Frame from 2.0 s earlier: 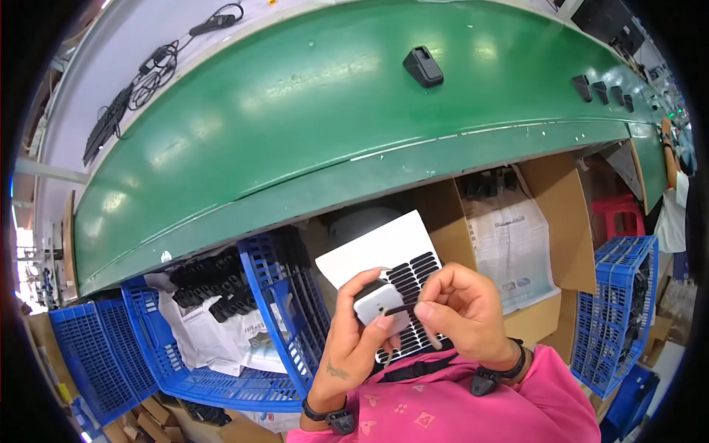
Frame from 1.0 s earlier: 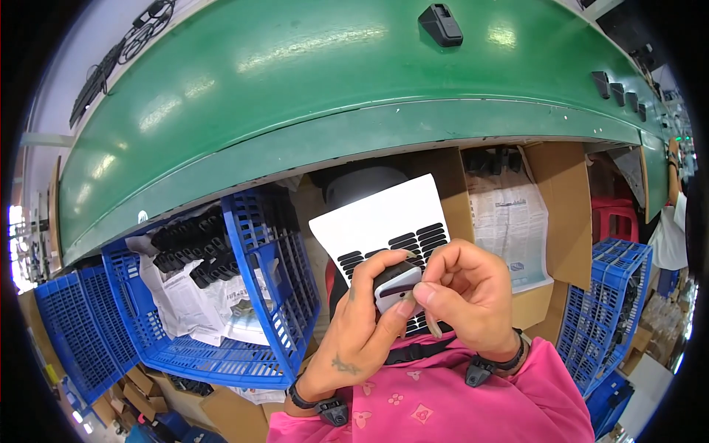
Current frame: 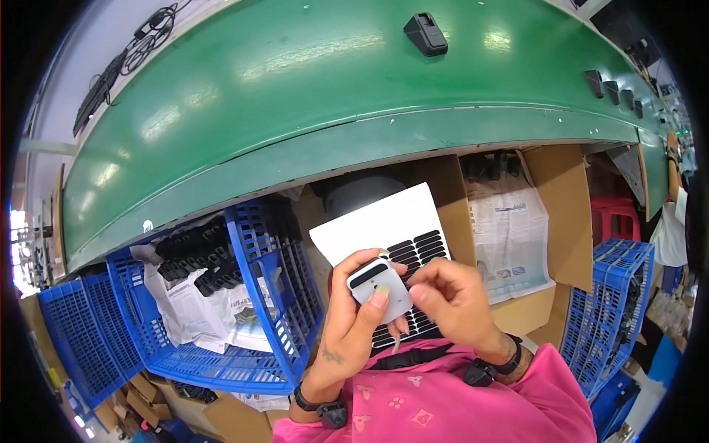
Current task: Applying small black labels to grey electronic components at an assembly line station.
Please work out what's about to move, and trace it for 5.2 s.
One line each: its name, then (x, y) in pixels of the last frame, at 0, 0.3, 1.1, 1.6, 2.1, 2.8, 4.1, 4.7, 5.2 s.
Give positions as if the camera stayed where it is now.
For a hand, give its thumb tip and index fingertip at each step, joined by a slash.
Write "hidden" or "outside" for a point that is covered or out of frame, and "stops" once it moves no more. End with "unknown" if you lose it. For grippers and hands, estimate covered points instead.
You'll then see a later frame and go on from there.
grey and black electronic component: (379, 290) (389, 307) (398, 321) (402, 318) (355, 310) (355, 295) (407, 311) (402, 308) (399, 302)
white sheet of black labels: (382, 257) (382, 257) (382, 257) (382, 257) (382, 257) (406, 260) stops
small black label strip: (368, 276) (365, 305) (375, 323) (375, 316) hidden hidden hidden hidden hidden
left hand: (384, 291)/(375, 253) (393, 308)/(376, 268) (393, 319)/(392, 276) (391, 314)/(392, 273) (353, 315)/(353, 282) (328, 283)/(363, 269) (421, 317)/(406, 282) (420, 314)/(402, 281) (407, 311)/(397, 280)
right hand: (416, 291)/(415, 285) (406, 315)/(413, 306) (422, 327)/(426, 319) (425, 325)/(429, 318) (405, 305)/(399, 287) (384, 269)/(390, 263) (434, 310)/(439, 299) (428, 306)/(432, 297) (422, 300)/(426, 290)

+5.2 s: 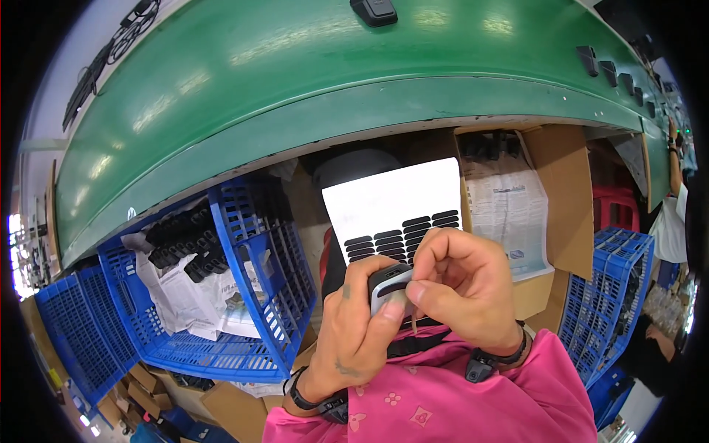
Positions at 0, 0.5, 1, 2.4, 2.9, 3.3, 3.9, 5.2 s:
grey and black electronic component: (390, 289) (389, 288) (390, 290) (190, 272) (192, 272) (186, 275) stops
grey and black electronic component: (373, 10) (373, 10) (373, 10) (373, 10) (373, 10) (373, 10) (373, 10) (368, 267)
white sheet of black labels: (397, 234) (397, 234) (397, 234) (397, 234) (397, 234) (402, 243) (395, 249) (388, 244)
small black label strip: (393, 288) (390, 282) (388, 269) hidden hidden hidden hidden hidden
left hand: (399, 298)/(389, 264) (389, 294)/(387, 259) (374, 283)/(389, 256) (195, 271)/(187, 273) (211, 274)/(189, 269) (216, 270)/(198, 258) (274, 95)/(241, 73) (404, 265)/(397, 222)
right hand: (416, 286)/(421, 276) (412, 280)/(417, 269) (430, 248)/(417, 245) (499, 180)/(494, 181) (486, 181)/(482, 184) (485, 186)/(481, 189) (451, 220)/(464, 187) (483, 243)/(489, 244)

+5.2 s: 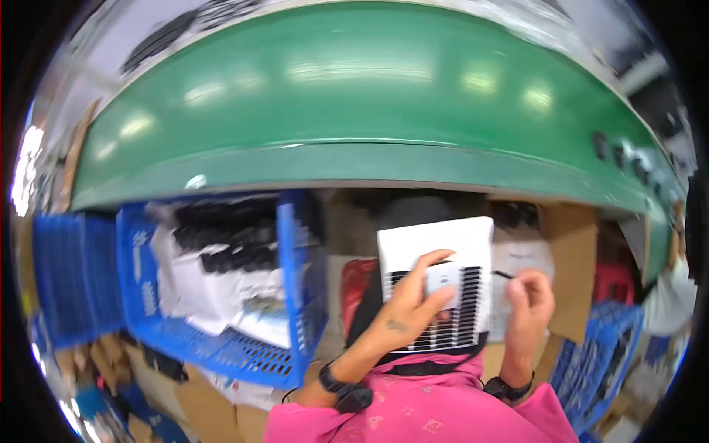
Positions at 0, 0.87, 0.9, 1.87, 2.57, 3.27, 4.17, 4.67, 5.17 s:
grey and black electronic component: (442, 284) (458, 309) (458, 309) (452, 303) (386, 303) (376, 303) (450, 317) (459, 305) (458, 307)
small black label strip: (503, 275) (461, 306) (460, 306) (449, 294) (360, 310) hidden hidden hidden hidden
left hand: (453, 293)/(452, 259) (466, 322)/(463, 286) (466, 322)/(462, 286) (461, 313)/(456, 281) (397, 307)/(395, 285) (390, 310)/(376, 275) (451, 326)/(446, 287) (465, 318)/(459, 283) (462, 318)/(457, 284)
right hand: (512, 286)/(516, 287) (484, 306)/(484, 303) (484, 306)/(483, 303) (487, 294)/(491, 283) (453, 299)/(456, 278) (455, 295)/(460, 290) (477, 282)/(476, 279) (487, 307)/(486, 304) (487, 303)/(485, 304)

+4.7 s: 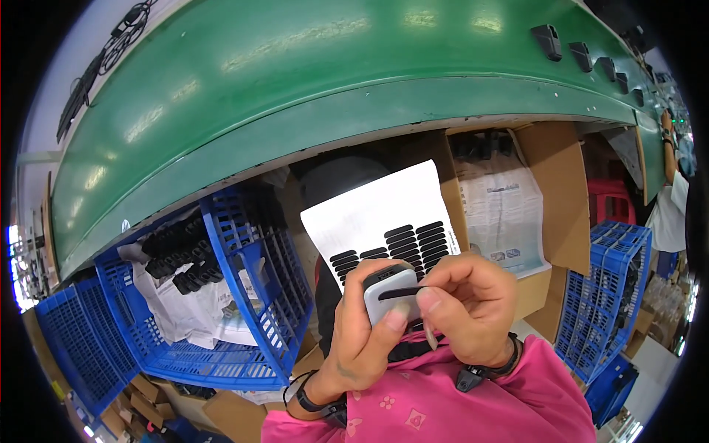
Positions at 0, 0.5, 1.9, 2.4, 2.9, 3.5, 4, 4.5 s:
grey and black electronic component: (392, 295) (394, 295) (384, 285) (337, 295) (261, 317) (164, 297) (170, 287) (170, 287)
grey and black electronic component: (547, 42) (547, 42) (547, 42) (547, 42) (547, 42) (547, 42) (547, 42) (447, 68)
small black label strip: (399, 292) (395, 294) (377, 266) (353, 268) hidden hidden hidden hidden
left hand: (404, 310)/(392, 263) (403, 309)/(391, 264) (384, 290)/(367, 242) (363, 293)/(336, 240) (293, 317)/(266, 280) (187, 291)/(179, 293) (190, 296)/(178, 291) (261, 293)/(233, 261)
right hand: (426, 296)/(426, 290) (425, 291)/(425, 290) (434, 241)/(409, 247) (377, 254)/(366, 263) (313, 294)/(308, 292) (501, 92)/(490, 112) (472, 112)/(491, 141) (471, 76)/(471, 97)

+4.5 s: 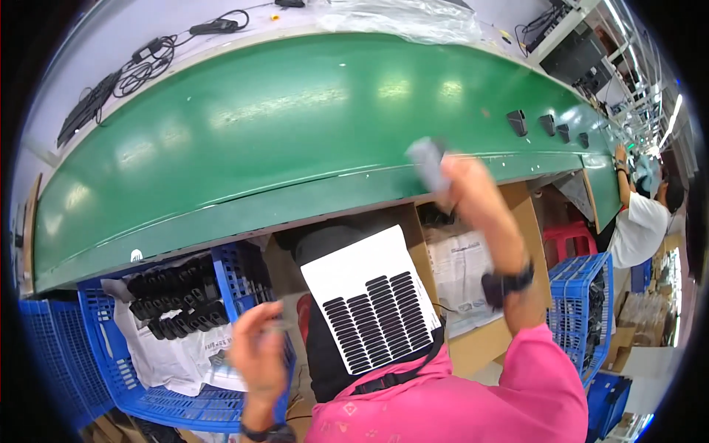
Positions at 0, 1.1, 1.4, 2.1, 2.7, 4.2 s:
grey and black electronic component: (429, 164) (349, 302) (380, 308) (386, 312) (386, 313) (345, 323)
left hand: (277, 329)/(255, 300) (351, 305)/(324, 279) (390, 319)/(371, 288) (399, 322)/(382, 295) (395, 324)/(380, 292) (341, 320)/(347, 310)
right hand: (442, 164)/(441, 178) (392, 290)/(398, 288) (410, 306)/(411, 305) (404, 302)/(405, 301) (402, 306)/(402, 302) (401, 297)/(406, 273)

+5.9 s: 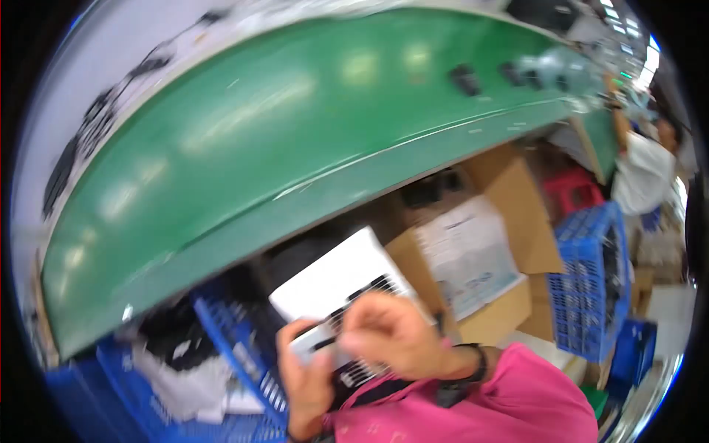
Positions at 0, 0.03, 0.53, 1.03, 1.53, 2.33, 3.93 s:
grey and black electronic component: (315, 343) (320, 344) (339, 353) (338, 351) (337, 350) (269, 379) hidden
left hand: (324, 350)/(305, 321) (332, 350)/(312, 320) (354, 352)/(333, 326) (355, 349)/(332, 326) (353, 351)/(329, 327) (284, 385)/(236, 360) (157, 379)/(146, 377)
right hand: (336, 352)/(337, 347) (342, 346)/(344, 342) (353, 346)/(358, 340) (351, 343)/(354, 338) (347, 338)/(355, 333) (263, 341)/(271, 349) (412, 92)/(448, 65)

